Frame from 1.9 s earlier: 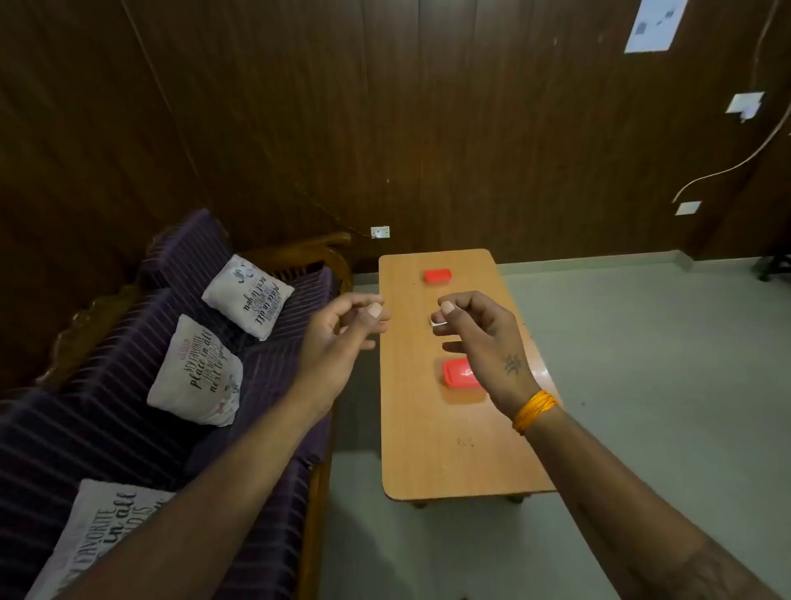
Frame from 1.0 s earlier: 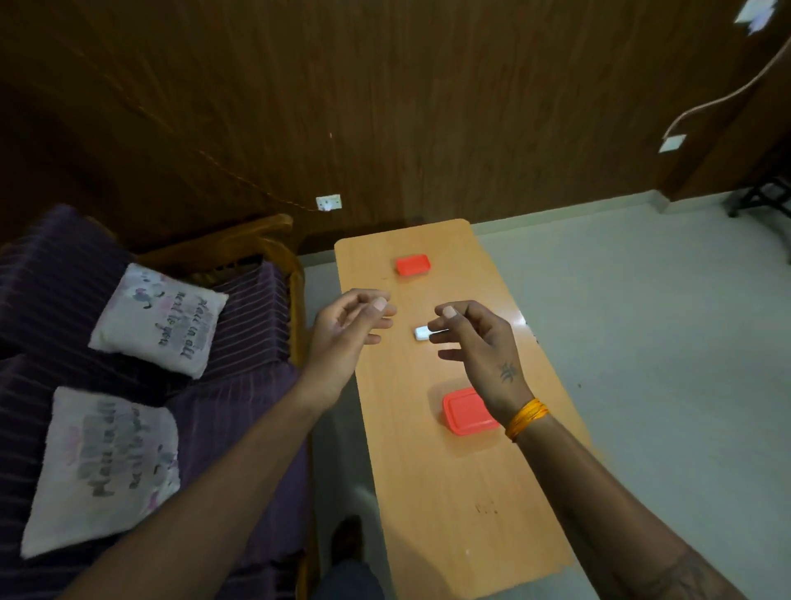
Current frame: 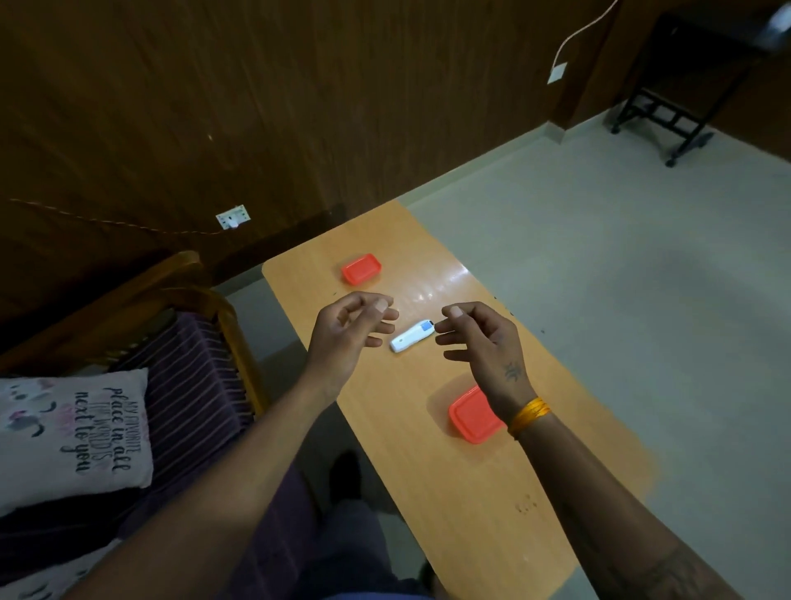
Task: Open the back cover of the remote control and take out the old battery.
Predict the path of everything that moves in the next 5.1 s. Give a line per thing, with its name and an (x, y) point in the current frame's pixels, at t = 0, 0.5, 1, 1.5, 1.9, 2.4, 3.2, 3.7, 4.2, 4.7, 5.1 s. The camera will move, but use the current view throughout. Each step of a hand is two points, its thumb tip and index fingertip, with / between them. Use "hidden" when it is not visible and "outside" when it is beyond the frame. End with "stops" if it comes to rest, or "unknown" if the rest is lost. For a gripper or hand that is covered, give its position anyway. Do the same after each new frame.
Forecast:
white remote control: (413, 335) (413, 335) (413, 335) (413, 335) (413, 335) (412, 334) (384, 338) (380, 346) stops
white battery cover: (402, 343) (402, 343) (402, 343) (402, 343) (402, 343) (402, 343) (369, 351) (359, 355) stops
left hand: (380, 302)/(388, 303) (381, 234)/(390, 241) (377, 237)/(385, 245) (384, 253)/(388, 260) (396, 287)/(396, 294) (401, 326)/(402, 333) (372, 338)/(372, 345) (368, 341)/(370, 348) stops
right hand: (456, 309)/(443, 316) (437, 267)/(426, 271) (430, 280)/(421, 283) (420, 296)/(414, 299) (414, 320)/(408, 322) (411, 335)/(410, 342) (371, 346)/(378, 343) (371, 349)/(367, 349) (371, 345)/(369, 352) (368, 349)/(367, 354) (355, 350)/(371, 355)

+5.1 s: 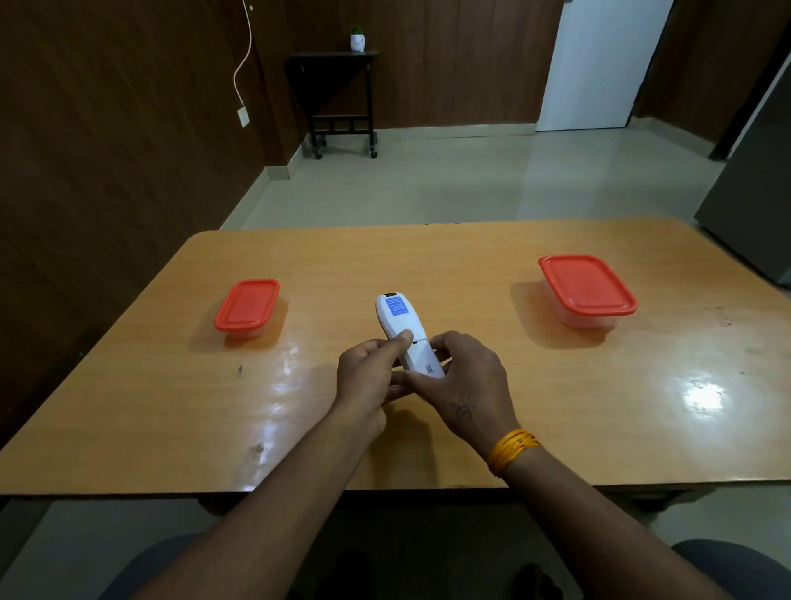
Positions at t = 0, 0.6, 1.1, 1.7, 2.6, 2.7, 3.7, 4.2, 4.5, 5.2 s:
white remote control: (409, 336) (405, 354) (404, 358) (405, 371) (411, 372) (411, 372) (406, 374) (403, 380) (401, 370) (404, 372)
white battery cover: (425, 362) (457, 351) (462, 355) (468, 360) stops
blue battery: hidden (420, 374) (419, 375) (415, 388) hidden hidden (413, 391) stops
left hand: (411, 335)/(411, 346) (404, 347)/(403, 357) (403, 348)/(403, 359) (398, 380)/(394, 373) (398, 378)/(403, 374) (394, 375)/(404, 373) (397, 378)/(401, 358) (390, 375)/(385, 386) (379, 379)/(383, 390) (389, 383)/(399, 368)
right hand: (400, 365)/(427, 349) (441, 355)/(464, 343) (444, 342)/(451, 341) (415, 369)/(416, 374) (425, 376)/(421, 371) (427, 376)/(421, 370) (411, 384)/(410, 362) (409, 385)/(406, 368) (403, 397)/(411, 385) (407, 399)/(410, 383)

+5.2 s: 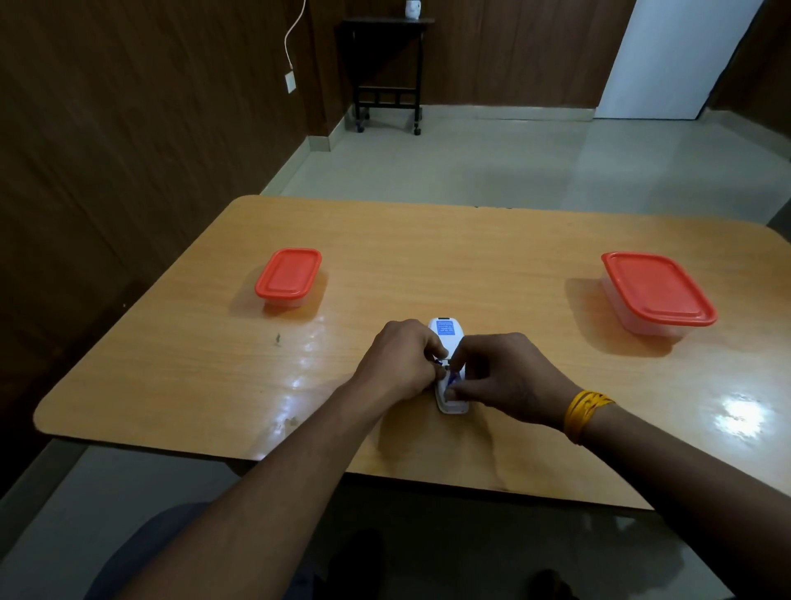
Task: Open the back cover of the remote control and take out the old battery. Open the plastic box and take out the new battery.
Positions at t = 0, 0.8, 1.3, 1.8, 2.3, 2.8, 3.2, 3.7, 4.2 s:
blue battery: hidden (496, 380) (531, 385) (563, 390) (594, 395) stops
blue battery: (452, 381) (538, 359) (621, 389) (619, 392) (625, 401) stops
larger clear plastic box: (649, 325) (649, 325) (649, 325) (649, 325) (649, 325) (636, 312) (603, 299) (575, 321) (545, 306)
larger red lid: (659, 288) (659, 288) (659, 288) (659, 288) (659, 288) (667, 281) (628, 280) (601, 296) (608, 287)
left hand: (432, 370)/(442, 355) (502, 362)/(499, 349) (594, 382)/(590, 377) (601, 379)/(583, 368) (622, 338)/(600, 324) (618, 333)/(604, 315) (627, 288)/(569, 274) (613, 330)/(528, 280) (598, 329)/(527, 260)
right hand: (451, 390)/(456, 373) (543, 358)/(553, 373) (619, 395)/(630, 409) (615, 389)/(635, 407) (644, 334)/(666, 333) (672, 323)/(666, 314) (674, 332)/(675, 322) (641, 324)/(631, 309) (583, 305)/(585, 282)

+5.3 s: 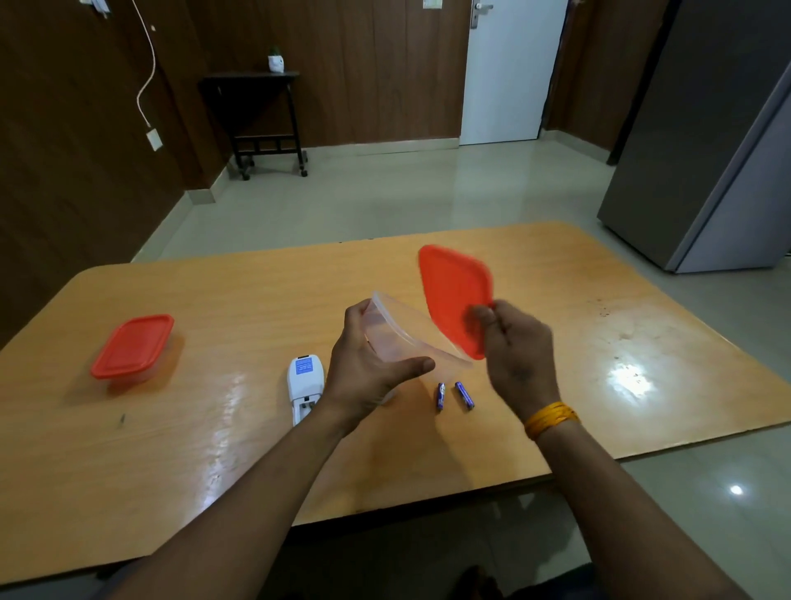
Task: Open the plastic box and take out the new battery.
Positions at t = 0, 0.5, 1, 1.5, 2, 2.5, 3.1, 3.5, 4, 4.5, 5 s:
blue battery: (440, 396) (440, 396) (440, 396) (440, 396) (440, 396) (441, 390) (429, 328) hidden hidden hidden hidden
blue battery: (465, 396) (465, 396) (465, 396) (465, 396) (465, 396) (460, 389) (452, 315) hidden hidden hidden hidden
larger clear plastic box: (408, 340) (415, 303) (445, 312) (462, 316) (450, 321) (461, 322) stops
larger red lid: (455, 298) (521, 340) (551, 358) (551, 358) (551, 358) (551, 358) (551, 358) (551, 358) (551, 358) (568, 368) (583, 328)
left hand: (437, 364)/(381, 300) (441, 317)/(367, 282) (455, 333)/(386, 297) (438, 298)/(411, 326) (400, 336)/(390, 331) (443, 391)/(429, 392) (428, 336)/(416, 338) (426, 320)/(426, 313) (463, 318)/(466, 323) (511, 379)/(498, 352) (508, 313)/(517, 332)
right hand: (479, 306)/(479, 330) (546, 316)/(540, 336) (543, 320)/(550, 309) (476, 319)/(468, 323) (463, 331)/(462, 326) (463, 390)/(478, 391) (455, 327)/(465, 331) (457, 324)/(460, 319) (498, 316)/(501, 327) (554, 370)/(570, 381) (514, 335)/(504, 339)

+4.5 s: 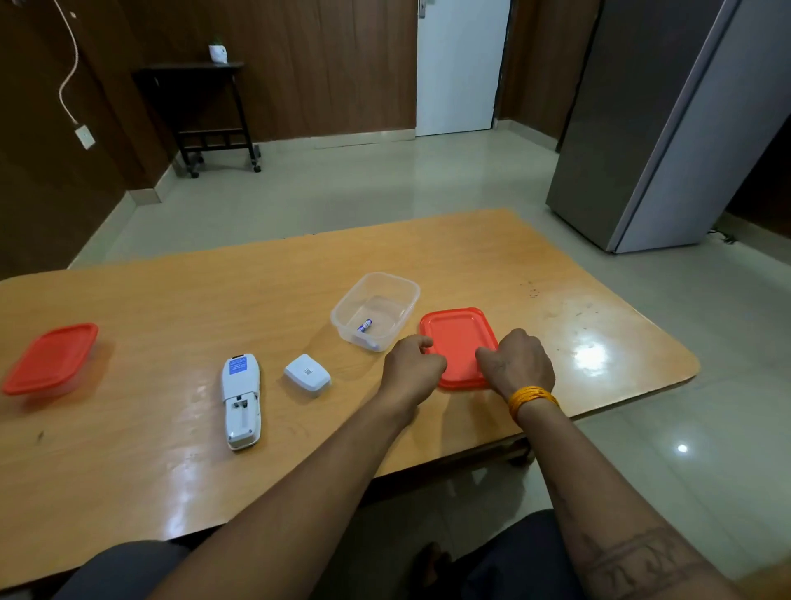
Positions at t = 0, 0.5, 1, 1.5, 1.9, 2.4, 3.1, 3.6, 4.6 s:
larger clear plastic box: (376, 310) (376, 310) (376, 310) (376, 310) (345, 330) (327, 347) hidden hidden (459, 271)
larger red lid: (460, 346) (437, 308) (383, 293) (367, 296) (365, 302) (342, 301) (354, 327) (332, 356) (449, 241)
left hand: (439, 362)/(430, 338) (429, 300)/(440, 317) (363, 280)/(367, 282) (347, 293)/(347, 286) (347, 301)/(344, 310) (318, 292)/(311, 307) (338, 307)/(342, 351) (308, 287)/(304, 340) (428, 275)/(428, 256)
right hand: (481, 351)/(497, 360) (431, 320)/(424, 325) (422, 300)/(428, 308) (398, 299)/(416, 300) (397, 306)/(412, 306) (372, 297)/(367, 318) (402, 277)/(387, 329) (369, 294)/(371, 346) (479, 258)/(481, 249)

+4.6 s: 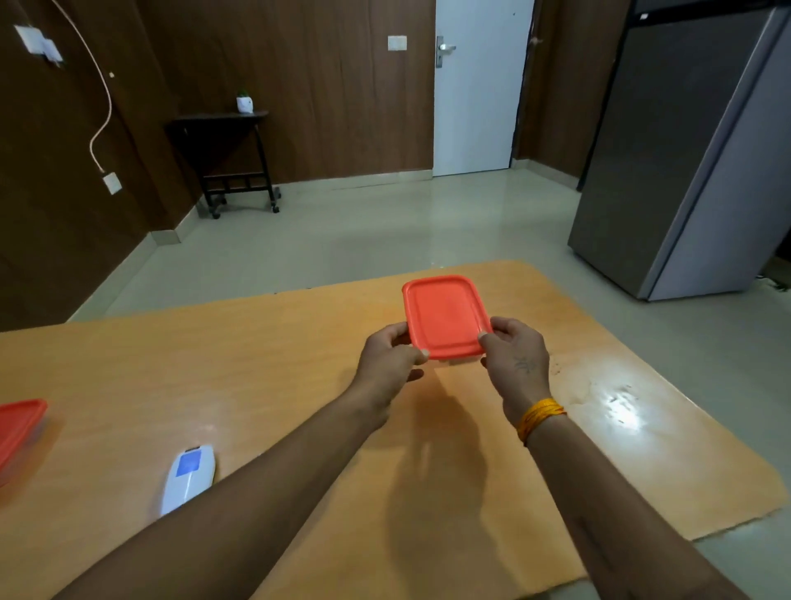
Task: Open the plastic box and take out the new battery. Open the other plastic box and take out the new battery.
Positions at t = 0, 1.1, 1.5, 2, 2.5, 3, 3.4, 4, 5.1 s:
larger clear plastic box: (455, 360) (520, 279) (513, 272) stops
larger red lid: (446, 317) (516, 258) (513, 252) stops
small red lid: (15, 428) (15, 428) (15, 428) (15, 428) (15, 428) (15, 428) outside outside (29, 496)
left hand: (422, 354)/(424, 328) (507, 255)/(494, 266) (481, 267)/(485, 279) (336, 336)/(360, 342) outside/(17, 485) outside outside outside outside
right hand: (485, 333)/(488, 319) (560, 270)/(565, 260) (542, 267)/(527, 277) (421, 331)/(403, 337) (107, 466)/(84, 474) outside outside outside outside

